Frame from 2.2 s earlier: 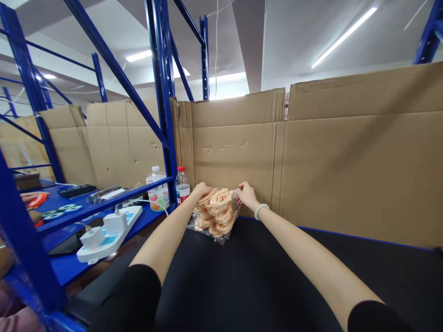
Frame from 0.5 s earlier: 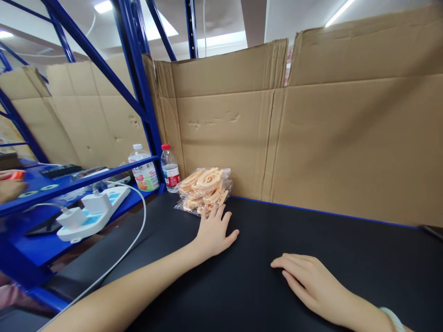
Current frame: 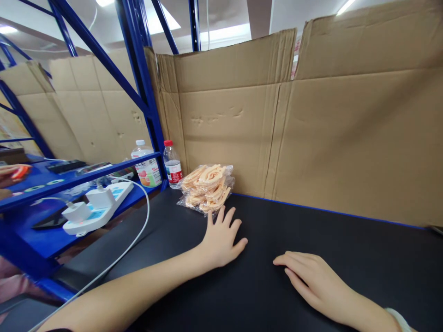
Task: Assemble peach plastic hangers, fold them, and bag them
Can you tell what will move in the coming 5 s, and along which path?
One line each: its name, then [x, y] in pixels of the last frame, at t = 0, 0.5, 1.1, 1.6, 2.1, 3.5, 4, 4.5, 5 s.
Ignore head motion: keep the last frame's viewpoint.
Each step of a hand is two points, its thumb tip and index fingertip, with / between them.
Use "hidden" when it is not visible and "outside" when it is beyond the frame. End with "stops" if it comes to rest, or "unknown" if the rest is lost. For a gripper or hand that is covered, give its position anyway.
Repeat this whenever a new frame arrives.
clear plastic hanger bag: [208, 177] [208, 177] [208, 177] [208, 177] [208, 177] [208, 177] [206, 179] [206, 177] [220, 175]
left hand: [244, 240]/[241, 223] [246, 241]/[243, 223] [253, 251]/[265, 243] [254, 249]/[267, 246] [254, 252]/[266, 249] [189, 179]/[187, 171] [189, 180]/[186, 177] [194, 179]/[189, 173] [210, 182]/[193, 169]
right hand: [290, 268]/[275, 265] [290, 268]/[274, 266] [290, 267]/[275, 262] [292, 267]/[277, 262] [291, 268]/[276, 265] [261, 234]/[254, 234] [217, 171]/[216, 174] [206, 169]/[208, 172] [230, 180]/[235, 179]

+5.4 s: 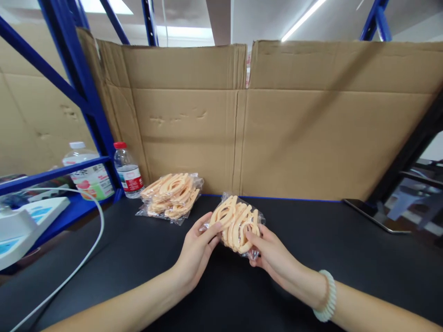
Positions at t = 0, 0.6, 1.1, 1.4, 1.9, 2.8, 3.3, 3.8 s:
clear plastic hanger bag: [235, 224] [234, 228] [233, 231] [235, 228] [232, 215] [249, 250] [252, 245] [249, 235]
left hand: [219, 223]/[215, 213] [226, 231]/[223, 210] [230, 234]/[228, 217] [230, 231]/[225, 217] [220, 227]/[223, 208] [218, 238]/[207, 252] [228, 220]/[220, 234] [237, 201]/[231, 207]
right hand: [243, 228]/[244, 231] [242, 238]/[242, 233] [255, 229]/[247, 229] [271, 215]/[268, 212] [269, 219]/[273, 218] [290, 224]/[284, 224] unknown

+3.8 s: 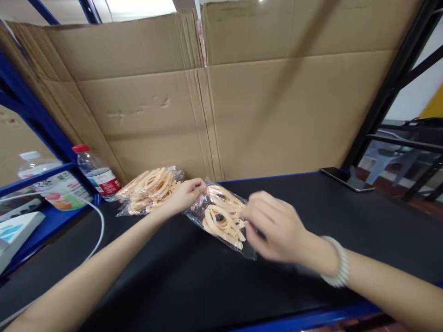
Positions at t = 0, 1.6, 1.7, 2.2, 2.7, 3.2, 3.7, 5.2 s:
clear plastic hanger bag: [224, 217] [147, 180] [149, 180] [161, 181] [150, 180] stops
peach folding hanger: hidden [245, 245] [245, 245] [245, 245] [245, 245] [244, 218] [230, 194] [227, 211]
peach folding hanger: hidden [226, 197] [226, 197] [226, 197] [226, 197] [226, 197] [229, 186] [213, 186]
peach folding hanger: hidden [209, 208] [209, 208] [209, 208] [209, 208] [209, 208] [194, 199] [194, 198]
peach folding hanger: hidden [223, 233] [223, 233] [223, 233] [223, 233] [212, 218] [213, 191] [209, 192]
peach folding hanger: hidden [235, 216] [235, 216] [235, 216] [235, 216] [239, 204] [235, 189] [226, 189]
left hand: [209, 188]/[205, 194] [123, 174]/[117, 170] unknown

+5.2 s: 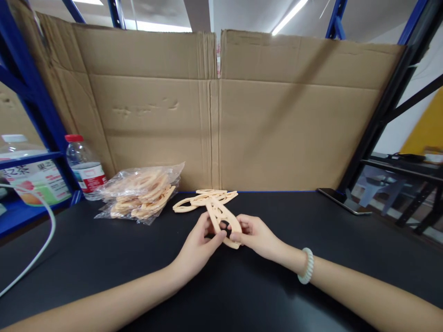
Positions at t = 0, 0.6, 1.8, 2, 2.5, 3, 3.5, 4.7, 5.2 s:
peach folding hanger: [224, 222] [218, 237] [226, 240] [232, 237] [221, 258] [216, 265] [212, 265] [207, 246] [211, 243]
small peach hanger clip: hidden hidden [262, 204] [259, 208] [262, 233] [256, 225] [250, 220] [262, 205] [259, 211]
left hand: [228, 230]/[223, 216] [215, 219]/[218, 217] [224, 245]/[235, 220] [230, 252]/[244, 232] [235, 240]/[235, 240] [237, 241]/[237, 250] [237, 240]/[230, 259] [228, 227]/[231, 230] [215, 209]/[225, 213]
right hand: [227, 237]/[233, 232] [234, 227]/[236, 227] [251, 210]/[249, 213] [244, 220]/[243, 222] [240, 232]/[237, 235] [237, 237]/[236, 239] [235, 235]/[238, 243] [257, 216]/[259, 221] [261, 220]/[257, 204]

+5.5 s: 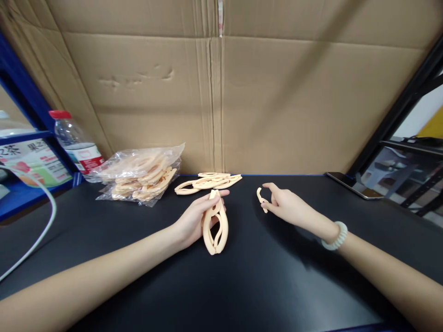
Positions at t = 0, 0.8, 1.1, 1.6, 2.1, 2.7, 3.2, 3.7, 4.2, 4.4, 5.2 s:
peach folding hanger: [215, 224] [224, 227] [225, 221] [226, 214] [223, 216] [217, 213] [217, 213] [217, 213] [217, 213] [218, 214] [229, 223]
small peach hanger clip: [262, 199] [260, 195] [260, 195] [260, 195] [260, 195] [260, 195] [260, 195] [260, 195] [261, 190] stops
curved peach hanger arm: hidden hidden hidden [272, 204] [267, 207] [266, 199] [248, 200] [250, 201] [249, 195] [250, 193] [246, 190]
left hand: [221, 198]/[228, 193] [229, 202]/[232, 209] [230, 204]/[229, 218] [231, 204]/[234, 211] [229, 201]/[227, 216] [222, 195]/[218, 213] [221, 195]/[218, 211] [221, 195]/[219, 212] [222, 195]/[220, 211] [223, 195]/[222, 209] [240, 220]/[239, 213]
right hand: [263, 203]/[259, 189] [242, 233]/[240, 238] [246, 230]/[243, 236] [249, 224]/[249, 229] [244, 228]/[240, 236] [248, 215]/[242, 217] [251, 212]/[244, 216] [264, 202]/[259, 204] [250, 215]/[242, 215] [254, 211]/[244, 210] [237, 233]/[238, 233]

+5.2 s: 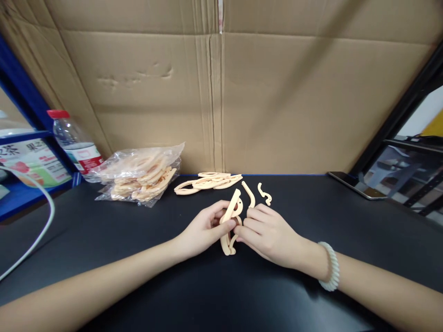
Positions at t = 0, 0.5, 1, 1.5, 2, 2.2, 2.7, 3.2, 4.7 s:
peach folding hanger: [229, 224] [226, 223] [220, 218] [216, 218] [234, 225] [237, 228] [208, 253] [201, 233] [228, 222]
small peach hanger clip: hidden hidden hidden [262, 224] [261, 246] [265, 247] [248, 228] [262, 190] [257, 190]
left hand: [241, 221]/[239, 213] [233, 214]/[234, 204] [228, 212]/[230, 208] [224, 207]/[226, 204] [231, 225]/[235, 222] [232, 231]/[241, 222] [223, 225]/[230, 230] [214, 200]/[215, 205] [231, 235]/[241, 232]
right hand: [237, 235]/[239, 234] [243, 229]/[236, 223] [247, 217]/[236, 208] [248, 201]/[249, 200] [238, 222]/[239, 233] [238, 226]/[238, 241] [240, 227]/[250, 245] [268, 189]/[258, 192] [235, 240]/[244, 240]

